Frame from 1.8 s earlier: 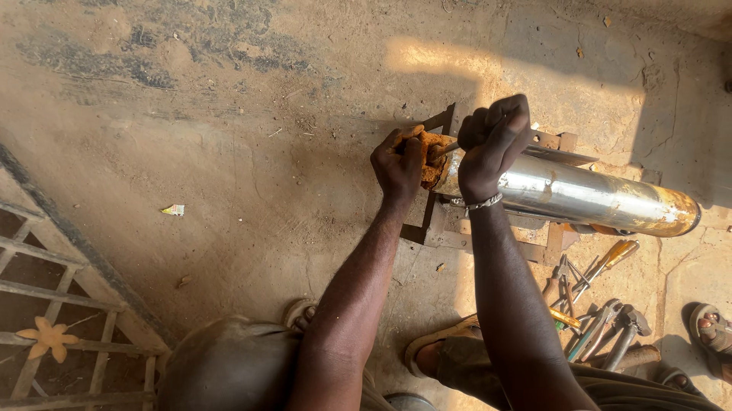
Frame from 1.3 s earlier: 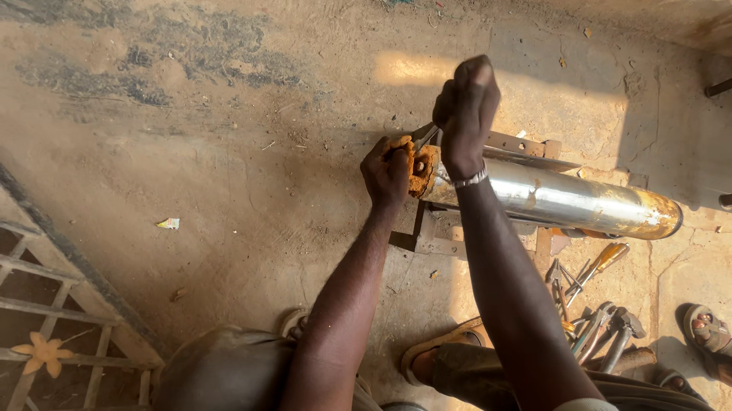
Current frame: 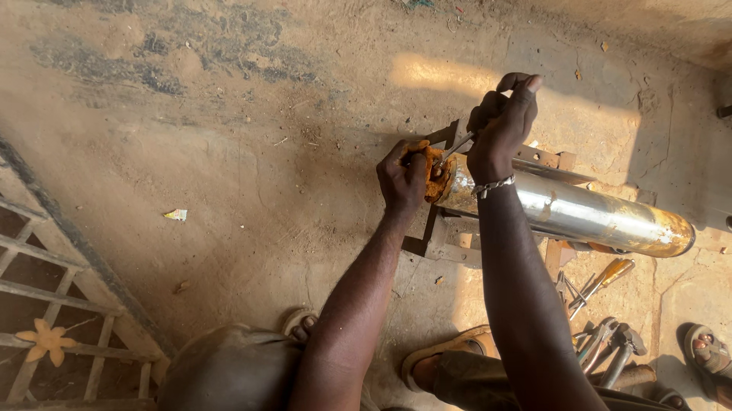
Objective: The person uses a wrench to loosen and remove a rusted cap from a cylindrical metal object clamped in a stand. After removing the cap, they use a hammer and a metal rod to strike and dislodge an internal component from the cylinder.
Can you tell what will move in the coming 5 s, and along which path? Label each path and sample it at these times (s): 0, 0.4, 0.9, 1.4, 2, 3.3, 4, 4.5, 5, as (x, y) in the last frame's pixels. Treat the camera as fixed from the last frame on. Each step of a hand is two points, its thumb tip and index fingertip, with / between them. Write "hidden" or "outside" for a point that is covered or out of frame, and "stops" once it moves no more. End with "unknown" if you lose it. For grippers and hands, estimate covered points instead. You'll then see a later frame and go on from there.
silver combination wrench: (478, 129) (479, 177) (469, 138) (477, 167) (466, 127) (471, 202) (473, 121) (489, 172) (466, 113)
left hand: (416, 155)/(424, 146) (415, 155)/(423, 149) (417, 155)/(425, 151) (417, 152)/(423, 154) (416, 152)/(424, 143) (417, 147)/(415, 152) (419, 154)/(414, 149) (418, 151)/(408, 145) (418, 143)/(422, 147)
right hand: (544, 86)/(504, 92) (525, 204)/(503, 173) (522, 101)/(487, 101) (514, 176)/(492, 155) (504, 73)/(476, 95) (461, 180)/(460, 182) (459, 126)/(466, 134) (474, 164)/(469, 165) (456, 114)/(454, 135)

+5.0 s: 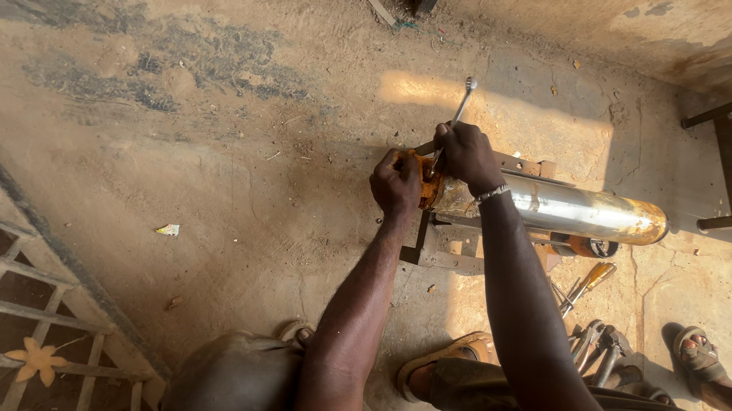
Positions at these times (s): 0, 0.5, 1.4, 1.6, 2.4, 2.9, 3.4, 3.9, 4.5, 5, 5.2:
silver combination wrench: (452, 126) (487, 162) (465, 139) (442, 123) (440, 121) (426, 128) (482, 165) (462, 146) (437, 127) (431, 120) (445, 116)
left hand: (407, 154)/(411, 158) (406, 153)/(395, 146) (410, 150)/(412, 160) (407, 148)/(412, 156) (405, 149)/(409, 151) (400, 150)/(407, 157) (401, 152)/(407, 161) (404, 149)/(407, 162) (404, 151)/(409, 158) stops
right hand: (443, 126)/(441, 147) (472, 149)/(461, 153) (479, 110)/(459, 137) (451, 80)/(443, 118) (449, 79)/(439, 114) (422, 102)/(422, 129) (484, 149)/(469, 151) (452, 141)/(449, 149) (437, 105)/(432, 136) (429, 85)/(425, 114) (452, 94)/(440, 119)

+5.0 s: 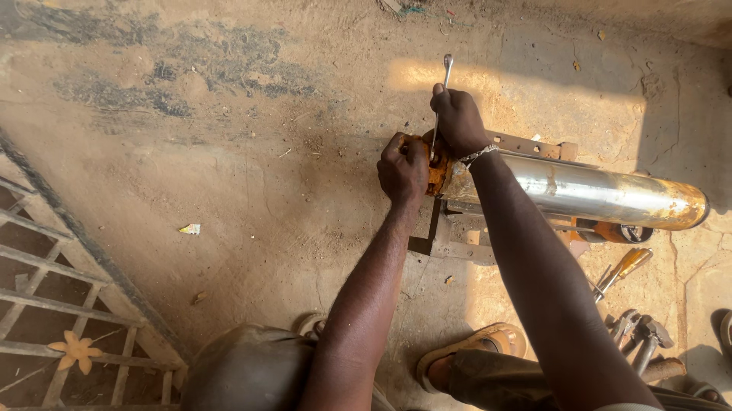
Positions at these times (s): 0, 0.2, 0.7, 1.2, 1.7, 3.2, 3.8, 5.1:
silver combination wrench: (439, 107) (454, 102) (477, 159) (447, 110) (485, 101) (485, 152) (479, 167) (456, 110)
left hand: (411, 137)/(418, 142) (412, 138)/(417, 144) (414, 139)/(415, 146) (416, 137)/(415, 144) (418, 139)/(417, 143) (417, 142)/(404, 137) (420, 139)/(410, 138) (413, 141)/(418, 145)
right hand: (435, 71)/(433, 102) (459, 78)/(448, 106) (474, 147)/(465, 150) (445, 89)/(443, 119) (488, 87)/(474, 101) (472, 147)/(466, 151) (466, 152)/(462, 154) (451, 103)/(446, 124)

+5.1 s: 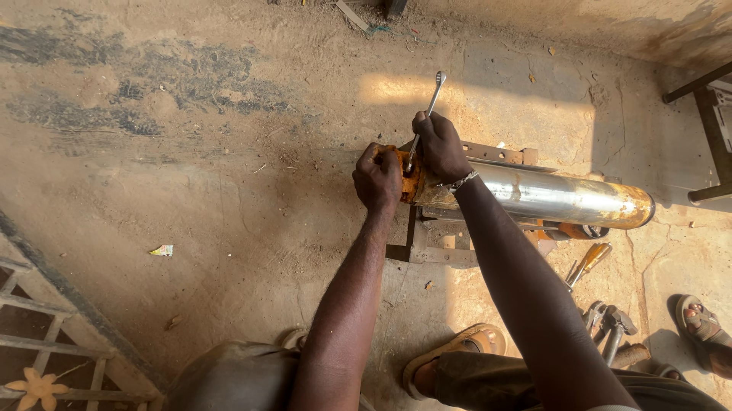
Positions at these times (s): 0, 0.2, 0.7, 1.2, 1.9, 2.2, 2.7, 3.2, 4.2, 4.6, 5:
silver combination wrench: (426, 121) (428, 122) (433, 118) (455, 166) (422, 122) (439, 115) (450, 153) (431, 124) (464, 129) (448, 165) (427, 123)
right hand: (421, 114)/(417, 134) (423, 112)/(418, 133) (429, 109)/(422, 125) (443, 160)/(438, 159) (412, 117)/(418, 141) (438, 106)/(427, 127) (437, 153)/(433, 154) (424, 111)/(419, 130) (451, 127)/(439, 134) (435, 162)/(428, 164) (423, 106)/(421, 126)

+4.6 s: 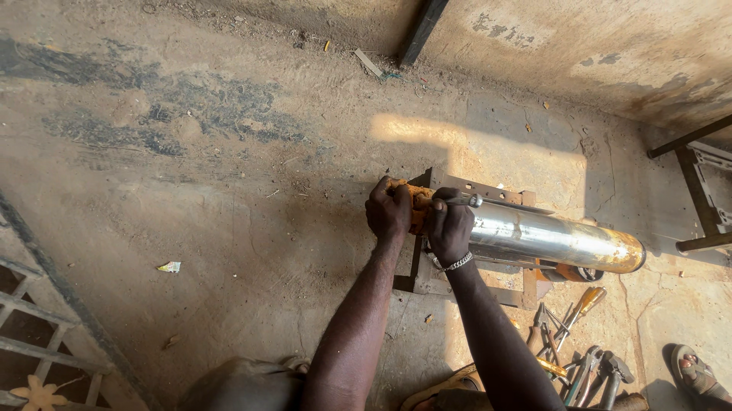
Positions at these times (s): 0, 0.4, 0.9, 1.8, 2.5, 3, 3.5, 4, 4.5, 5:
silver combination wrench: (454, 201) (434, 161) (454, 155) (447, 224) (464, 210) (450, 176) (486, 162) (486, 209) (468, 214) (459, 207)
left hand: (400, 184)/(390, 179) (399, 181)/(401, 189) (400, 182)/(400, 186) (401, 185)/(400, 189) (400, 186)/(400, 192) (402, 184)/(398, 187) (400, 186)/(399, 188) (397, 177)/(369, 160) (400, 171)/(391, 164) (392, 175)/(379, 158)
right hand: (442, 197)/(435, 199) (431, 146)/(428, 164) (458, 147)/(443, 162) (437, 210)/(434, 211) (457, 203)/(450, 203) (442, 176)/(439, 177) (501, 157)/(478, 162) (474, 210)/(486, 218) (458, 211)/(469, 209) (457, 209)/(460, 202)

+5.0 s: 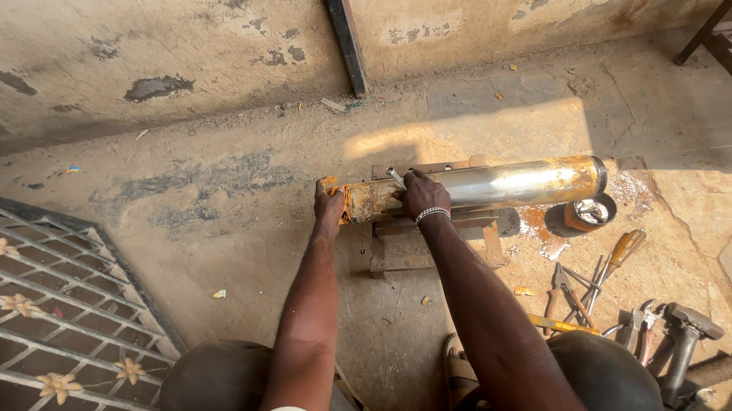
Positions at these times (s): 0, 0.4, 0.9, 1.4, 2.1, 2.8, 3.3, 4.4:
silver combination wrench: (406, 191) (411, 187) (411, 186) (411, 186) (421, 186) (424, 185) (426, 184) (417, 188)
left hand: (343, 183)/(334, 173) (345, 180)/(320, 172) (341, 184)/(343, 180) (333, 185)/(357, 155) (354, 182)/(369, 161) (359, 195)/(375, 157) (367, 195)/(381, 155) (334, 196)/(347, 210)
right hand: (403, 192)/(408, 186) (400, 189)/(413, 185) (398, 192)/(414, 187) (397, 193)/(416, 189) (407, 193)/(429, 192) (410, 191)/(431, 190) (411, 191)/(433, 191) (407, 195)/(414, 191)

